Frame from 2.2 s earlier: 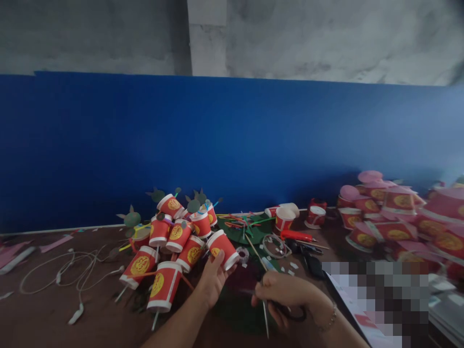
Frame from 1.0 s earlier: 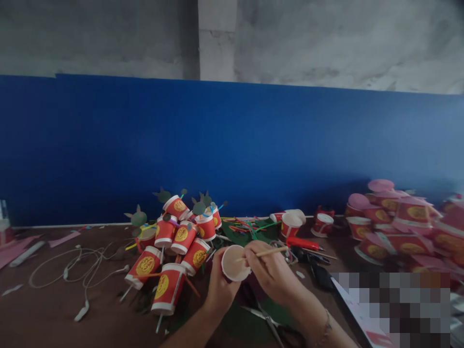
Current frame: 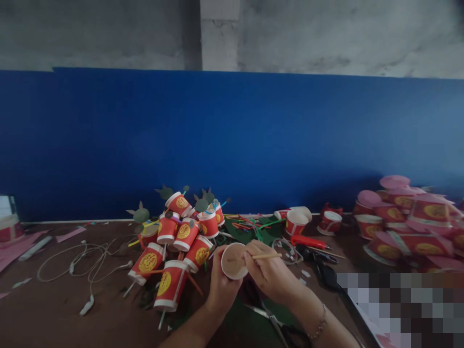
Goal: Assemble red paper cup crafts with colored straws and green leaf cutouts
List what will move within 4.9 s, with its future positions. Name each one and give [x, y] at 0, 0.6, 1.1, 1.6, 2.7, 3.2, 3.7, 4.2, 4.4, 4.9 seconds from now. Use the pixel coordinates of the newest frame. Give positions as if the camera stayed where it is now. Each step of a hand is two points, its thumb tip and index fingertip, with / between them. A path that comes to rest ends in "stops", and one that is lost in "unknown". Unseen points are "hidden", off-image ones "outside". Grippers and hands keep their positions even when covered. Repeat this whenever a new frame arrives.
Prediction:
red paper cup: [234, 262] [235, 266] [221, 261] [213, 250] [254, 265] [253, 266] [248, 262] [244, 261] stops
wooden chopstick: [262, 256] [252, 269] [206, 268] [286, 261] [274, 295] [277, 296] [271, 293] [265, 298] [267, 299] [260, 300]
left hand: [243, 267]/[231, 249] [248, 276]/[233, 252] [235, 271]/[229, 259] [221, 260]/[218, 258] [254, 283]/[238, 248] [251, 281]/[239, 248] [247, 276]/[232, 247] [247, 274]/[229, 247] stops
right hand: [246, 254]/[245, 265] [243, 263]/[243, 275] [248, 275]/[234, 263] [283, 253]/[284, 260] [264, 291]/[259, 256] [261, 297]/[259, 260] [257, 281]/[251, 256] [257, 274]/[248, 259] [258, 273]/[247, 259] [254, 274]/[251, 262]

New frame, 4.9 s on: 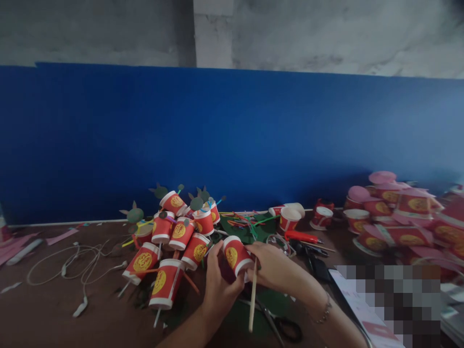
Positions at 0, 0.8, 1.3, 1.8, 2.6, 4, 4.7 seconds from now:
red paper cup: [237, 255] [236, 255] [235, 254] [238, 254] [230, 253] [231, 266] [225, 255]
wooden chopstick: [253, 294] [253, 296] [256, 296] [281, 270] [282, 292] [266, 240] [265, 242]
left hand: [240, 269]/[222, 244] [240, 268]/[223, 243] [237, 267]/[221, 243] [238, 270]/[222, 243] [240, 265]/[228, 242] [232, 282]/[225, 255] [222, 276]/[209, 251]
right hand: [248, 269]/[245, 258] [249, 267]/[245, 259] [249, 266]/[242, 253] [250, 271]/[245, 230] [261, 261]/[243, 236] [275, 244]/[271, 246] [245, 212]/[245, 216]

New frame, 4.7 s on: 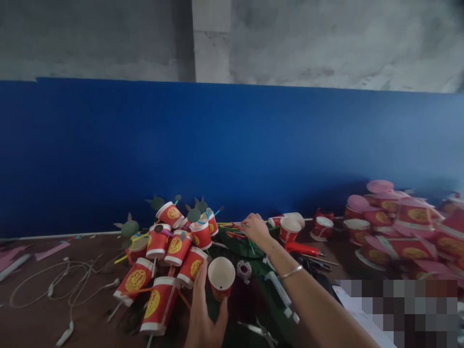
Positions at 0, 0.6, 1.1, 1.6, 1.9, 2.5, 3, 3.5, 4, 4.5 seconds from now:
bunch of red and white straws: [237, 232] [240, 222] [224, 253] [221, 250] [224, 253] [229, 256] [220, 249] stops
left hand: [219, 296]/[206, 268] [220, 280]/[218, 260] [234, 245]/[231, 238] [233, 244]/[231, 240] [235, 246]/[233, 243] [238, 248]/[238, 246] [230, 244]/[228, 244] [228, 240]/[227, 243] stops
right hand: [244, 224]/[244, 227] [237, 215]/[236, 219] [247, 221]/[249, 220] unknown

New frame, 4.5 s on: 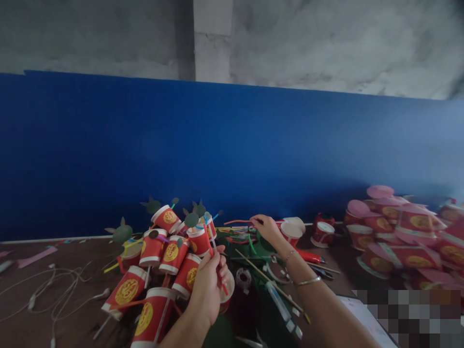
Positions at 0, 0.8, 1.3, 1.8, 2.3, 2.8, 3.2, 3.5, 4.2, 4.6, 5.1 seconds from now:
bunch of red and white straws: [216, 257] [233, 268] [235, 268] [238, 271] [241, 273] [242, 275] [243, 279] [245, 281] [237, 287] stops
left hand: [224, 249]/[223, 250] [244, 260]/[242, 266] [245, 258]/[242, 265] [247, 267]/[252, 267] [246, 265]/[256, 267] [249, 265]/[255, 272] [251, 267]/[256, 278] [253, 270]/[257, 274] [249, 263]/[248, 271] stops
right hand: [252, 220]/[248, 223] [254, 237]/[248, 231] [239, 246]/[239, 251] [243, 242]/[240, 248] [245, 239]/[245, 244] [243, 239]/[240, 243] [242, 239]/[239, 243] [239, 242]/[239, 248] [239, 243]/[232, 243] [240, 242]/[230, 238] [242, 247]/[232, 245]

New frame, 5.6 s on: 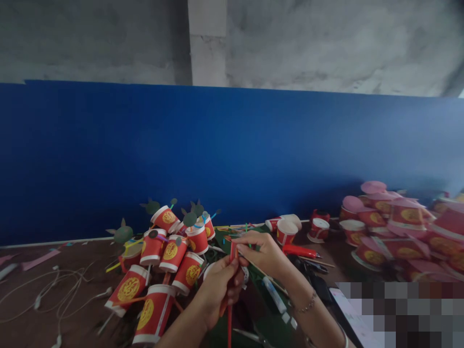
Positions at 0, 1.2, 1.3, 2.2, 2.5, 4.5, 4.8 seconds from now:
bunch of red and white straws: [231, 282] [239, 276] [239, 276] [233, 285] [232, 282] [215, 255] [215, 256]
left hand: [243, 256]/[243, 265] [257, 275]/[259, 277] [257, 275]/[259, 277] [248, 261]/[250, 273] [245, 255]/[250, 273] [229, 242]/[224, 239] [231, 248]/[229, 240]
right hand: [239, 245]/[230, 243] [240, 233]/[240, 245] [242, 232]/[241, 243] [233, 241]/[233, 252] [235, 238]/[233, 250] [248, 251]/[238, 255] [242, 257]/[240, 268]

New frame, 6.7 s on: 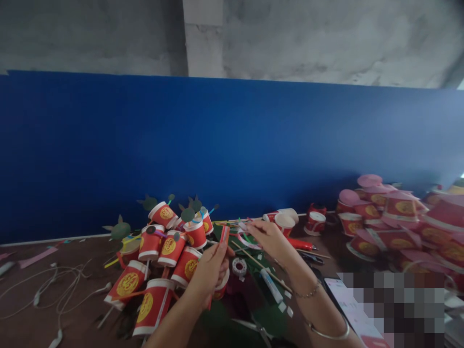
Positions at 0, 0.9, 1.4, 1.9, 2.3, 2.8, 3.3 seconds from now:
large thin white tape roll: [249, 233] [272, 245] [278, 259] hidden hidden hidden hidden
small clear tape roll: [239, 267] [239, 267] [237, 266] [228, 247] [229, 249] [229, 249] [232, 252]
left hand: [230, 242]/[232, 256] [220, 234]/[225, 249] [220, 233]/[223, 249] [227, 238]/[227, 236] [233, 243]/[233, 241] [231, 242]/[231, 241] [232, 252]/[230, 251]
right hand: [245, 227]/[243, 234] [270, 236]/[266, 224] [243, 269]/[238, 270] [233, 246]/[229, 252] [234, 247]/[237, 266] [235, 248]/[238, 265] [235, 249]/[237, 248]

